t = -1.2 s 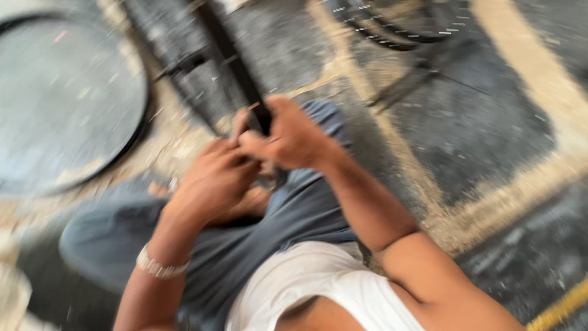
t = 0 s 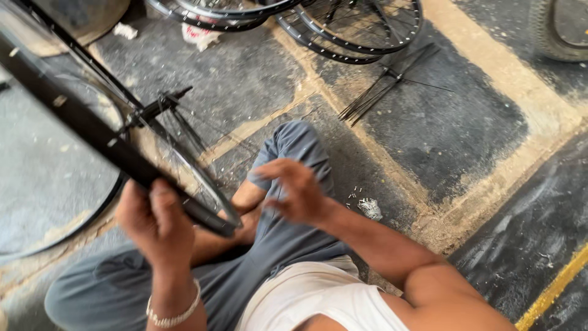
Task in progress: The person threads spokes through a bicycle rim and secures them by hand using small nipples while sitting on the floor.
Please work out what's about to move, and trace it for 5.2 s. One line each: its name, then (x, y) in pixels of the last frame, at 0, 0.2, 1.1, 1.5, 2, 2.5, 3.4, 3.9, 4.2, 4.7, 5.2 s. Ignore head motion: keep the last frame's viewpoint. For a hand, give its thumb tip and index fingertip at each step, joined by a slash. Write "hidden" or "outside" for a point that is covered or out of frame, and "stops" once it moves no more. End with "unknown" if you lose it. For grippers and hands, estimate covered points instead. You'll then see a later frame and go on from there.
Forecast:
partly laced black bicycle wheel: (142, 115) (149, 123) (135, 141) (140, 142) (138, 142) (104, 163) (82, 169) (78, 170) (93, 151) (122, 139) (125, 141)
small silver spoke nipple: hidden hidden hidden hidden hidden (275, 164) (155, 193) hidden hidden hidden hidden
left hand: (156, 180)/(169, 184) (144, 198)/(164, 196) (124, 210)/(146, 209) (130, 202)/(144, 202) (152, 205)/(165, 207) (185, 203)/(170, 195) (185, 205)/(158, 192) (188, 204)/(160, 188) (164, 191)/(158, 173) (169, 177)/(163, 175) (162, 189)/(160, 178)
right hand: (268, 203)/(262, 173) (345, 161)/(353, 150) (359, 188)/(358, 185) (363, 181)/(362, 182) (349, 158)/(347, 163) (280, 166)/(273, 159) (167, 197)/(159, 187) (157, 198)/(145, 189) (167, 194)/(152, 185) (171, 199)/(165, 186) (169, 204)/(162, 194)

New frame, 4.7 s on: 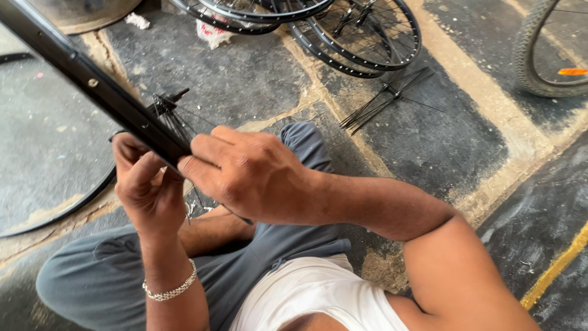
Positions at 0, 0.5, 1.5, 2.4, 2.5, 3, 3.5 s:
partly laced black bicycle wheel: (152, 112) (154, 116) (164, 109) (167, 104) (162, 112) (165, 111) (160, 113)
left hand: (186, 158)/(180, 156) (176, 170)/(174, 160) (179, 173)/(173, 156) (184, 153)/(187, 156) (188, 156)/(189, 155) (191, 164)/(192, 165) (186, 177)/(189, 174)
right hand: (195, 172)/(190, 159) (195, 174)/(190, 163) (199, 177)/(198, 173) (195, 168)/(198, 165) (196, 166)/(194, 159) (192, 173)/(187, 163) (187, 171)/(188, 161)

